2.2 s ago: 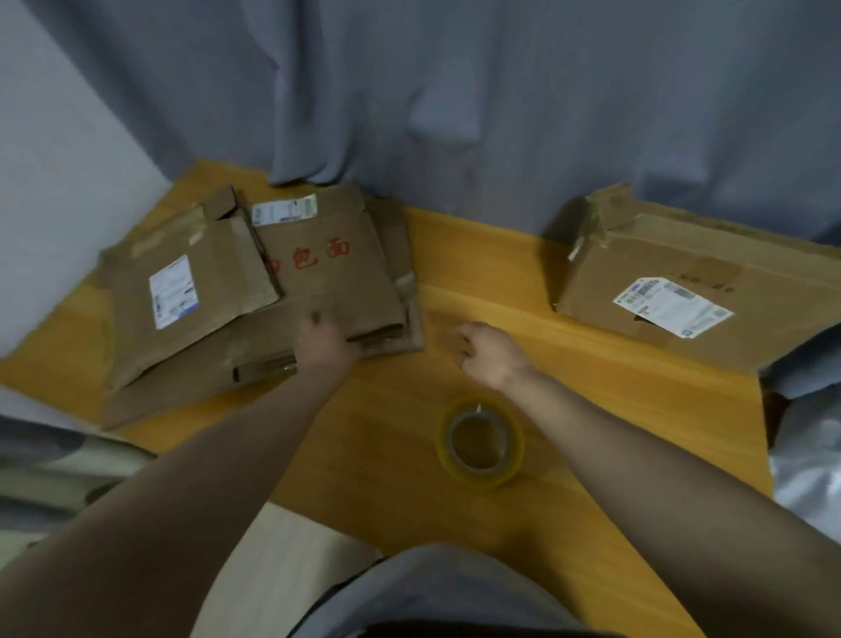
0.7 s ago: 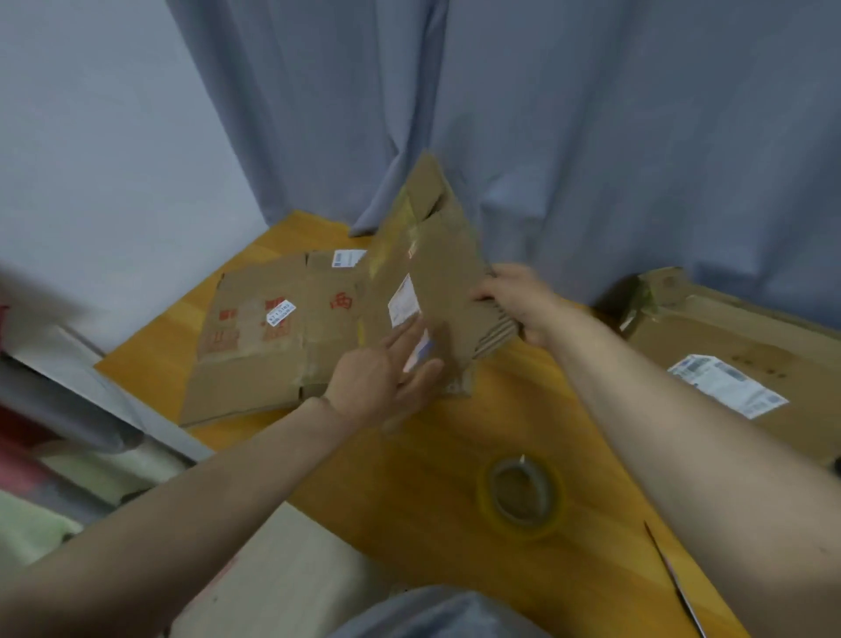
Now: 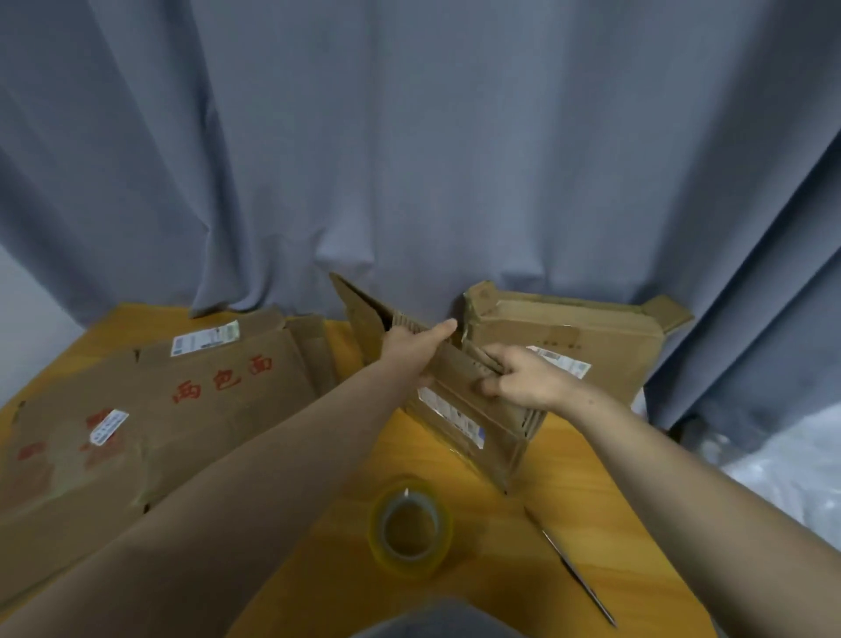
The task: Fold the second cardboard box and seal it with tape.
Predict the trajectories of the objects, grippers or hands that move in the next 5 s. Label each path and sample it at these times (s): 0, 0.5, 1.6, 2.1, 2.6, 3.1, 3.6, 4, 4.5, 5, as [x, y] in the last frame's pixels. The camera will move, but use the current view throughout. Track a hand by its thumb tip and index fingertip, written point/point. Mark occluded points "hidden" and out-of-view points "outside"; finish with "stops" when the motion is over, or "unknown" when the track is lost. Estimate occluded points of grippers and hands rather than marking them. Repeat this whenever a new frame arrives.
small cardboard box with yellow stripe: [447, 388] [457, 371] [446, 360] [453, 351] [454, 344] [437, 361] [438, 370] [433, 394] [446, 408] [448, 410]
left hand: [457, 315]/[428, 326] [416, 348]/[414, 340] [406, 317]/[363, 274] [399, 316]/[387, 293] [417, 347]/[412, 305] [407, 350]/[410, 355] [416, 338]/[392, 266] [410, 371]/[406, 340] [413, 387]/[409, 361] [455, 426]/[443, 376]
right hand: [471, 385]/[468, 379] [530, 338]/[527, 351] [505, 316]/[478, 297] [518, 287]/[502, 298] [564, 328]/[511, 313] [495, 332]/[476, 318] [462, 327]/[471, 308] [474, 434]/[469, 371] [473, 417]/[477, 377] [474, 412]/[477, 377]

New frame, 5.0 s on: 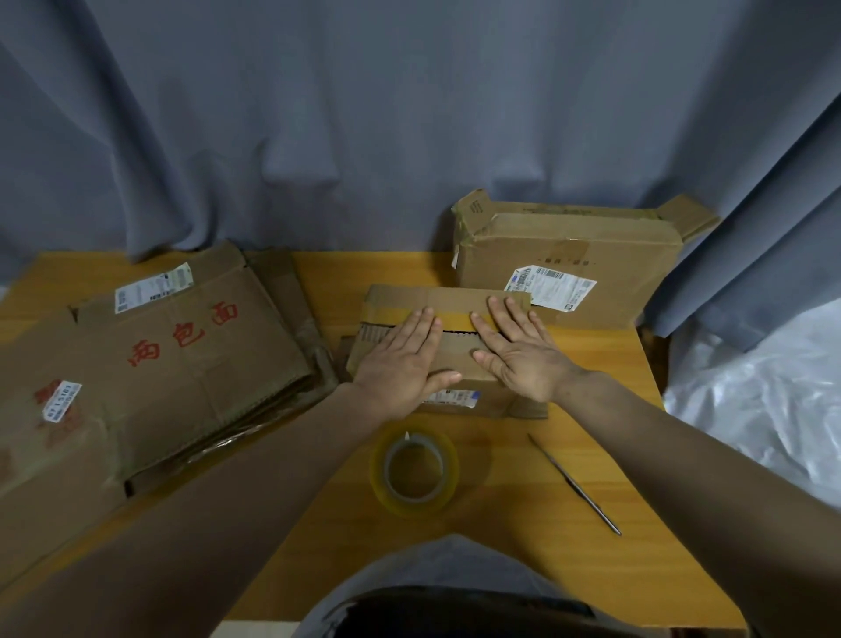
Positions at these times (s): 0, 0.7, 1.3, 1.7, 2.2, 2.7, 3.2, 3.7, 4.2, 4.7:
small cardboard box with yellow stripe: [447, 353] [449, 344] [450, 348] [441, 335] [445, 352] [438, 360] stops
roll of yellowish clear tape: [414, 470] [414, 470] [410, 470] [472, 421] [510, 337] [487, 284] [475, 281] [471, 308] [479, 322] [449, 307]
left hand: [456, 370]/[437, 314] [455, 371]/[444, 315] [454, 371]/[442, 314] [439, 367]/[444, 315] [433, 333]/[438, 292] [460, 258]/[432, 203] [442, 239]/[442, 238] [414, 222]/[422, 229] [442, 268]/[454, 251] [434, 210]/[433, 221]
right hand: [476, 351]/[475, 310] [471, 437]/[457, 420] [436, 500]/[420, 480] [501, 373]/[473, 373] [544, 301]/[518, 303] [493, 326]/[483, 277] [479, 322]/[467, 274] [488, 262]/[477, 259] [497, 256]/[478, 258] [486, 310]/[467, 291]

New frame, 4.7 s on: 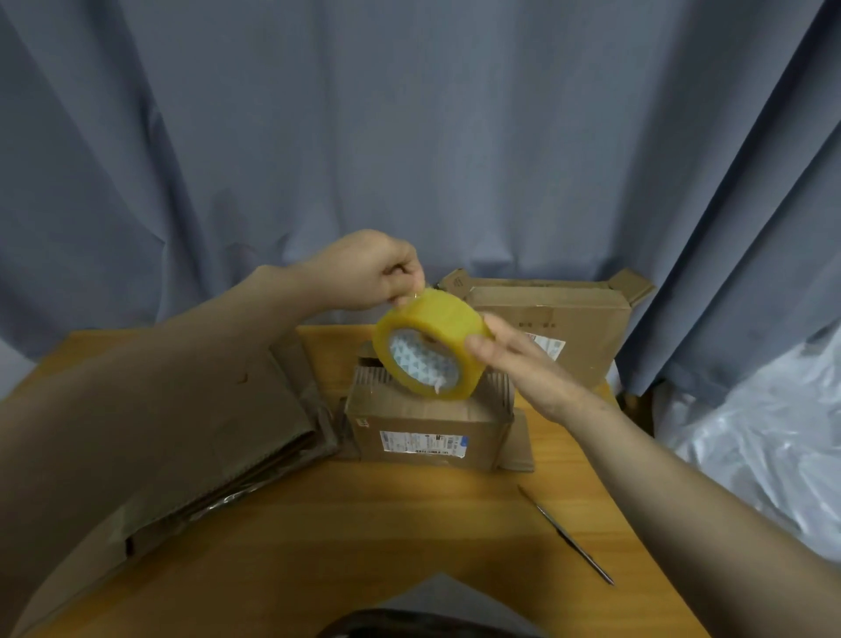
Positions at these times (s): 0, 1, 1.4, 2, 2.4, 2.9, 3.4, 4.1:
roll of yellowish clear tape: [431, 345] [493, 331] [466, 350] [447, 364] [438, 369] [433, 380] [438, 354] [440, 349]
left hand: [418, 276]/[418, 284] [329, 309]/[318, 324] [311, 339]/[301, 351] [309, 362]/[299, 371] [312, 375]/[307, 382] [348, 387]/[345, 396] [367, 355]/[370, 380] [396, 435]/[405, 335]
right hand: [458, 344]/[445, 334] [471, 292]/[478, 313] [417, 316]/[448, 328] [391, 336]/[422, 330] [380, 342]/[410, 333] [386, 344]/[406, 341] [391, 327]/[418, 349] [435, 316]/[439, 352]

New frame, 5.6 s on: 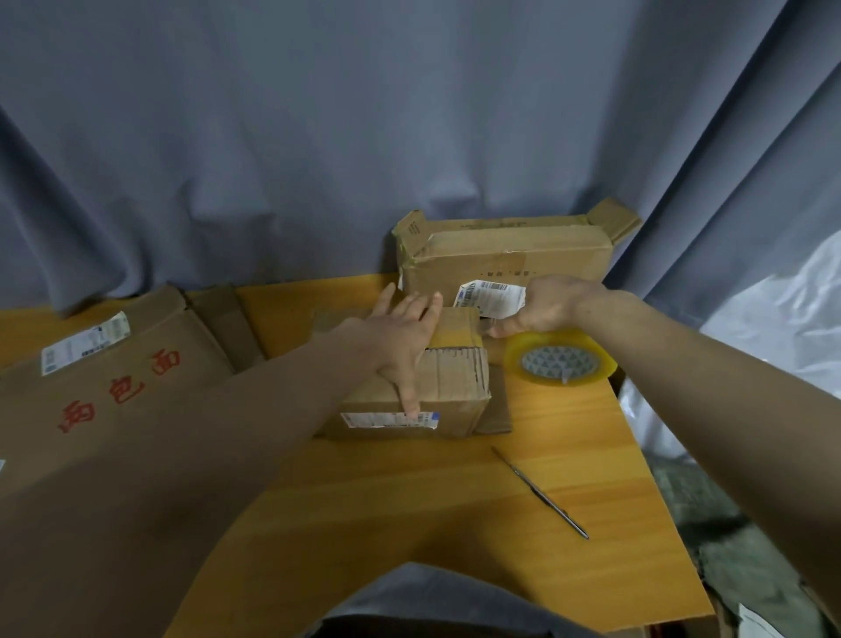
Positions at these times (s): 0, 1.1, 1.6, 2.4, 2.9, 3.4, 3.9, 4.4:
small cardboard box with yellow stripe: [414, 372] [408, 371] [400, 370] [389, 373] [346, 380] [347, 377] [374, 372] [349, 357]
roll of yellowish clear tape: [560, 358] [537, 389] [533, 387] [521, 389] [475, 419] [478, 417] [499, 448] [397, 457]
left hand: [421, 416]/[437, 287] [420, 413]/[440, 300] [427, 343]/[411, 302] [349, 352]/[332, 316] [439, 361]/[411, 317] [435, 365]/[405, 316] [455, 417]/[471, 354] [387, 396]/[374, 331]
right hand: [481, 331]/[510, 309] [476, 356]/[482, 334] [481, 358]/[486, 350] [467, 349]/[490, 346] [438, 374]/[461, 388] [434, 379]/[453, 385] [462, 425]/[447, 406] [381, 437]/[398, 427]

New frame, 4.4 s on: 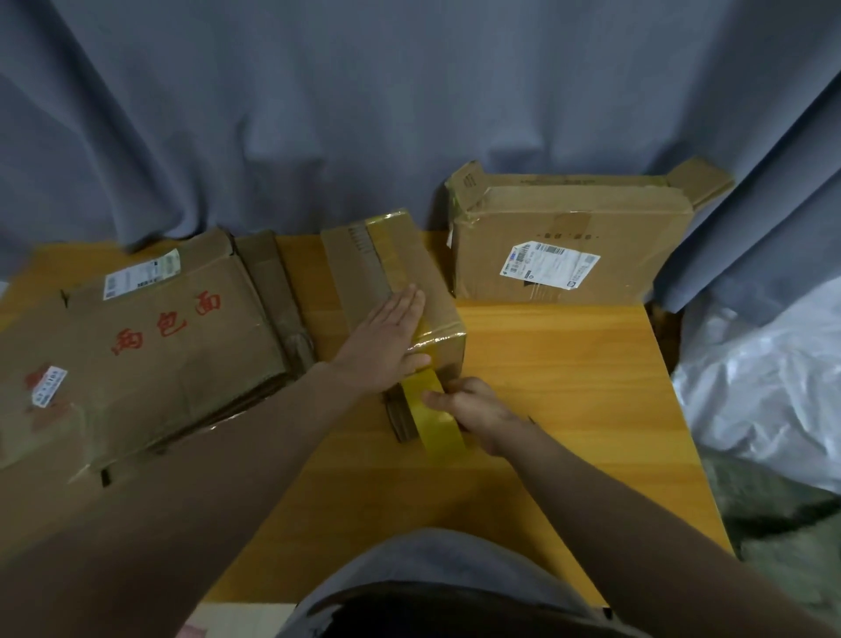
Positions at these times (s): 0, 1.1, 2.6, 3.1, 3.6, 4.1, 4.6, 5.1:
roll of yellowish clear tape: [435, 413] [416, 420] [421, 444] [418, 444] [415, 449] [415, 449] [410, 469] [397, 463]
thin metal utility knife: hidden [530, 397] [393, 330] [438, 377] [475, 431] [525, 445] stops
left hand: [429, 352]/[422, 285] [419, 362]/[417, 290] [409, 381]/[411, 394] [405, 385]/[410, 391] [397, 389]/[404, 394] [395, 388]/[396, 392] [397, 405]/[396, 402] [380, 400]/[376, 402]
right hand: [421, 391]/[437, 385] [532, 410]/[527, 405] [385, 340]/[400, 329] [438, 362]/[445, 362] [483, 427]/[498, 422] [386, 375]/[374, 301] [389, 371]/[385, 305] [384, 366]/[388, 308]

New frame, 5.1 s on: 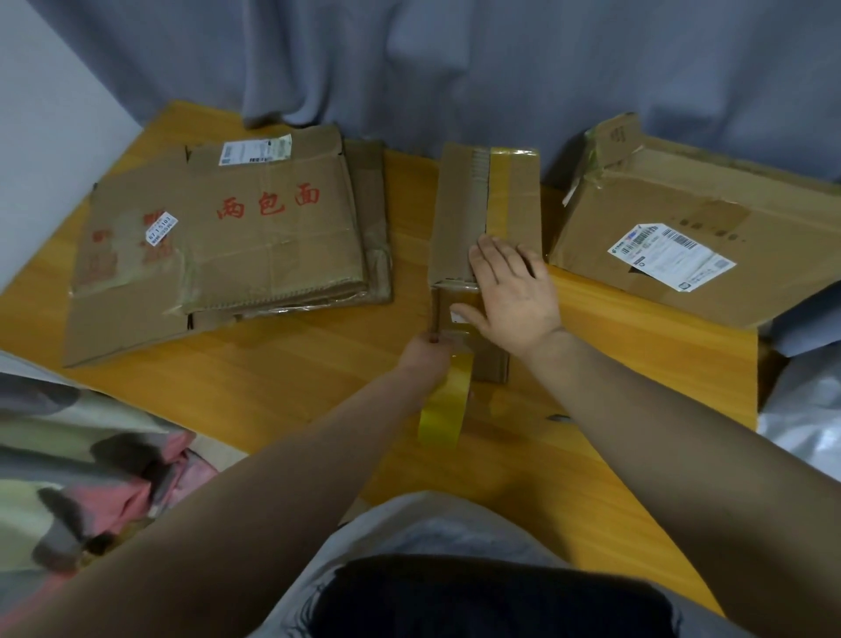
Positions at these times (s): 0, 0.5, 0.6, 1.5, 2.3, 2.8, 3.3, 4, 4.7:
small cardboard box with yellow stripe: [484, 257] [483, 258] [482, 256] [484, 262] [473, 276] [489, 307] [473, 304] [517, 325] [545, 390]
roll of yellowish clear tape: [445, 399] [442, 393] [441, 392] [404, 382] [368, 371] [335, 357] [306, 339] [303, 301] [396, 316]
left hand: [446, 336]/[439, 337] [448, 332]/[447, 334] [450, 331]/[451, 336] [410, 306]/[417, 315] [375, 293]/[385, 300] [341, 277]/[352, 287] [316, 271]/[325, 284] [321, 238]/[326, 241] [403, 221]/[394, 220]
right hand: [460, 305]/[482, 249] [461, 286]/[471, 242] [476, 287]/[473, 240] [480, 294]/[466, 249] [422, 273]/[485, 233] [480, 291]/[494, 237] [391, 269]/[416, 236] [427, 386]/[431, 360] [397, 327]/[404, 347]

